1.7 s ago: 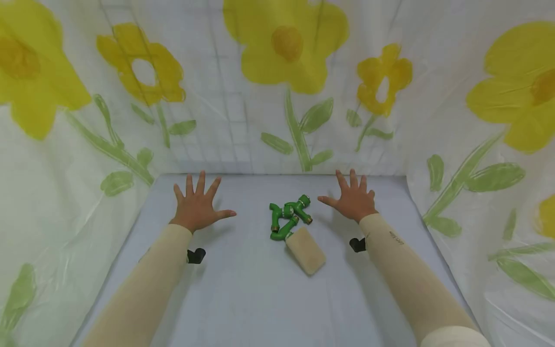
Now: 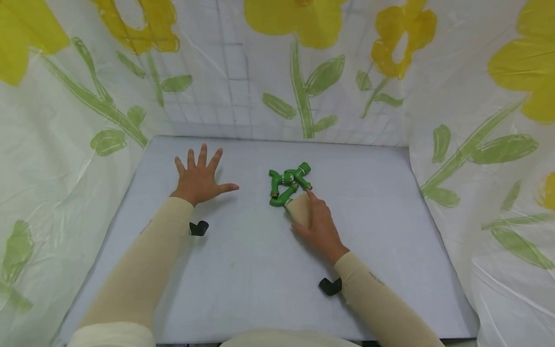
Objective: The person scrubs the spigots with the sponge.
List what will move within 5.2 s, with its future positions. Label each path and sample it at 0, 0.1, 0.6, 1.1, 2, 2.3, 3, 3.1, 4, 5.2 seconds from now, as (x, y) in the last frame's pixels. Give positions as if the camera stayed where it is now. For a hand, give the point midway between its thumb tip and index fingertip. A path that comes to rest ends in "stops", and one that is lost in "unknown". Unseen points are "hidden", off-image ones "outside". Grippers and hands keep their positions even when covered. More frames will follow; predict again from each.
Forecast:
beige sponge: (300, 210) (303, 206) (351, 170) (355, 171) (356, 179) (352, 181) (332, 175) (329, 174) (305, 173) (282, 184)
green spigot: (283, 198) (283, 198) (283, 198) (283, 198) (292, 199) (292, 197) (284, 168) (283, 168) (287, 179) (276, 164)
left hand: (225, 167) (225, 167) (225, 161) (250, 157) (298, 209) (296, 203) (273, 161) (273, 160) (279, 169) (275, 164)
right hand: (297, 207) (300, 203) (349, 167) (353, 167) (354, 174) (349, 176) (328, 170) (325, 170) (301, 174) (282, 180)

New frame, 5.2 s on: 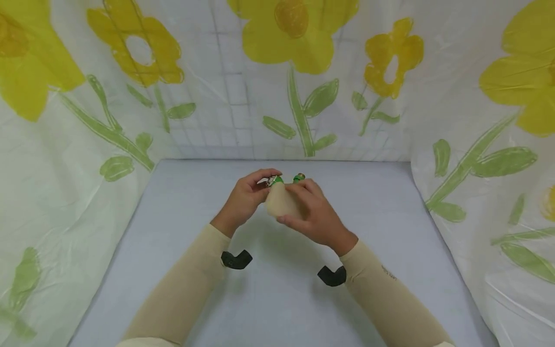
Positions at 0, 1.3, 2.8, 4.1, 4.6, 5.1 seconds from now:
beige sponge: (282, 201) (297, 181) (303, 179) stops
left hand: (275, 182) (271, 180) (266, 176) (265, 175) (266, 178) (269, 179)
right hand: (282, 197) (294, 183) (299, 182) (298, 178) stops

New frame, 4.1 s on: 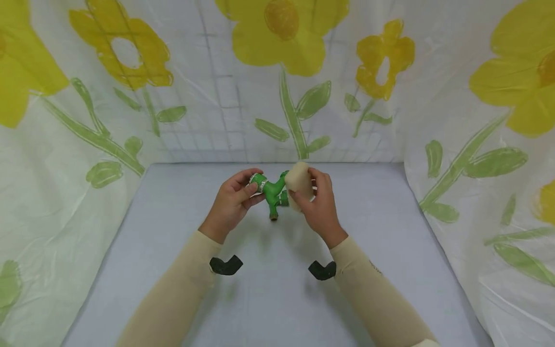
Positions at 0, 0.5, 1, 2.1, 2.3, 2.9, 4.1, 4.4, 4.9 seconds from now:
beige sponge: (298, 181) (298, 180) (299, 180) (291, 186) (284, 183) (291, 182) (287, 181) (292, 178) (284, 192)
left hand: (258, 179) (258, 182) (262, 183) (267, 188) (271, 191) (270, 190) (270, 194) (268, 194) (261, 187)
right hand: (292, 182) (293, 180) (294, 180) (290, 187) (288, 186) (293, 185) (292, 181) (293, 180) (286, 193)

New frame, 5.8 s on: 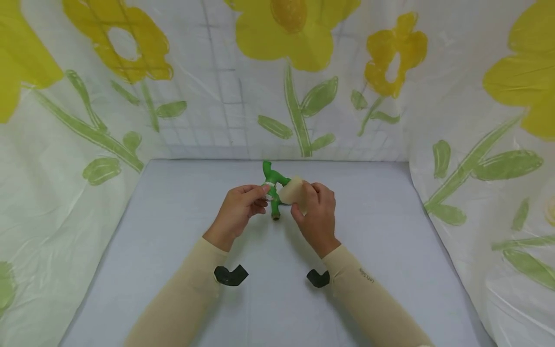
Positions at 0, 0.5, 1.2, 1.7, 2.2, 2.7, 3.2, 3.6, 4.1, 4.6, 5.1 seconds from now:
green spigot: (271, 177) (275, 182) (274, 182) (265, 184) (270, 192) (272, 194) (276, 196) (267, 188) (268, 192) stops
left hand: (266, 192) (270, 194) (266, 181) (263, 187) (275, 199) (274, 200) (277, 202) (271, 195) (268, 192) (269, 196) (271, 196)
right hand: (295, 193) (294, 193) (284, 200) (286, 196) (291, 187) (292, 188) (293, 185) (292, 192) stops

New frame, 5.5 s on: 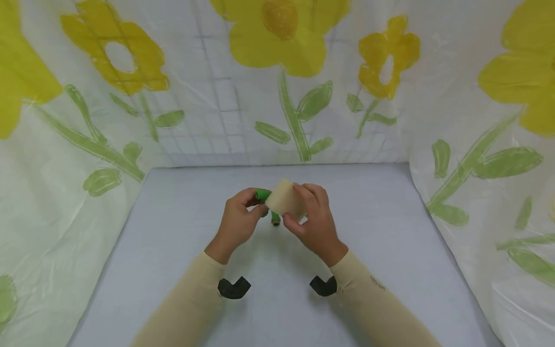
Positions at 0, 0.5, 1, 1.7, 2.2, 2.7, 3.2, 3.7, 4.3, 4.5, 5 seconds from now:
beige sponge: (284, 199) (279, 206) (292, 207) (286, 218) (290, 207) (285, 201) (282, 202) (279, 203) (285, 195) (280, 207) (275, 205)
green spigot: (263, 196) (258, 202) (265, 207) (259, 204) (263, 194) (259, 197) (257, 197) (255, 200) stops
left hand: (267, 200) (261, 204) (260, 209) (256, 205) (259, 200) (257, 200) (256, 201) (254, 202) stops
right hand: (288, 200) (281, 203) (285, 205) (283, 209) (287, 198) (283, 195) (282, 197) (278, 199) (280, 193) (278, 201) (276, 201)

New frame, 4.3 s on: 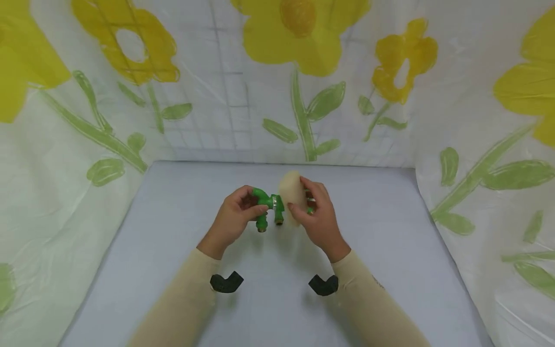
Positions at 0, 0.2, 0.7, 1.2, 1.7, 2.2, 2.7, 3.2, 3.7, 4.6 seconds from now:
beige sponge: (293, 196) (287, 207) (283, 205) (288, 197) (295, 194) (304, 198) (312, 199) (312, 200) (316, 197) (332, 197)
green spigot: (264, 202) (259, 198) (261, 201) (264, 207) (253, 205) (175, 206) (176, 222) stops
green spigot: (279, 214) (279, 214) (279, 214) (279, 214) (279, 214) (279, 214) (279, 214) (279, 214) (279, 214) (288, 204)
left hand: (261, 203) (258, 200) (260, 203) (256, 208) (244, 206) (165, 198) (164, 216) (157, 203) (137, 152) (289, 192)
right hand: (288, 193) (285, 201) (284, 201) (286, 197) (292, 191) (303, 195) (310, 195) (310, 196) (314, 194) (330, 193)

